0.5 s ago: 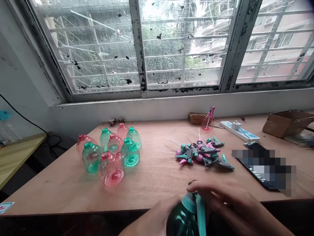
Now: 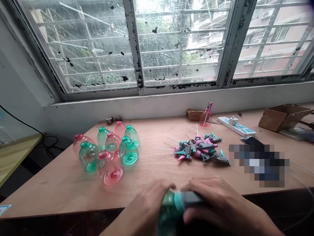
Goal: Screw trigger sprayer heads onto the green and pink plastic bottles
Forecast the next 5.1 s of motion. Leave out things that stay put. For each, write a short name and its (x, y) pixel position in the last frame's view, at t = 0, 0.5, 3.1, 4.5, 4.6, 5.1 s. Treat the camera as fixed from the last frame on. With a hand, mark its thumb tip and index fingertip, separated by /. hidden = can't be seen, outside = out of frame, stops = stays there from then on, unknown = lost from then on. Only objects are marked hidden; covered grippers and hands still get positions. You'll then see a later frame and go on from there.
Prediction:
green plastic bottle: (168, 213) hidden (147, 136) stops
teal and grey trigger sprayer: (190, 199) (248, 151) hidden hidden hidden hidden
pink plastic bottle: (205, 119) (205, 119) (152, 168) (144, 150) stops
pink and grey trigger sprayer: (210, 107) (210, 107) hidden (216, 137) stops
right hand: (183, 217)/(187, 210) (246, 161)/(237, 149) unknown

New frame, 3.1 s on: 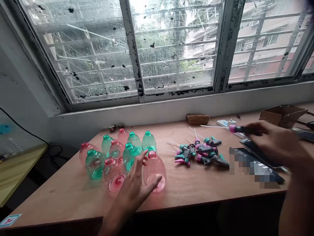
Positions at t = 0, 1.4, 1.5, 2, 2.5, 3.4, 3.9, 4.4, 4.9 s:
pink plastic bottle: (155, 172) (146, 155) (146, 155) (146, 155) (146, 155) (156, 169) (156, 170) (169, 177) (171, 177)
pink and grey trigger sprayer: hidden (214, 140) (214, 140) (214, 140) (214, 140) (218, 139) (226, 168) (200, 180) (200, 178)
left hand: (157, 177)/(149, 153) (166, 190)/(165, 176) (166, 190)/(165, 175) (164, 189)/(166, 176) (155, 167)/(152, 156) (163, 174)/(146, 158) (159, 177)/(152, 158) (169, 188)/(166, 166) (170, 190)/(157, 160)

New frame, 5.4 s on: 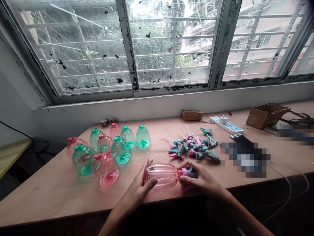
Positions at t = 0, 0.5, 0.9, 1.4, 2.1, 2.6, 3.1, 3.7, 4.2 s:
left hand: (155, 175)/(150, 157) (163, 195)/(150, 157) (161, 190)/(149, 156) (161, 189)/(146, 155) (161, 192)/(145, 155) (160, 189)/(147, 155) (156, 187)/(150, 158) (161, 192)/(148, 156) (163, 196)/(148, 156)

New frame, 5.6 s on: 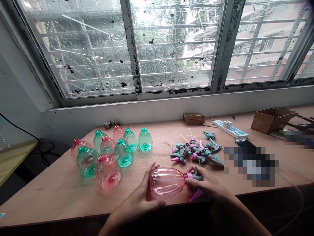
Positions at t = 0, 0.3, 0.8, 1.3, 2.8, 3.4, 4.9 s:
left hand: (166, 203)/(154, 161) (160, 191)/(153, 162) (165, 198)/(152, 160) (164, 197)/(151, 160) (160, 194)/(153, 162) (161, 195)/(152, 162) (162, 196)/(151, 160)

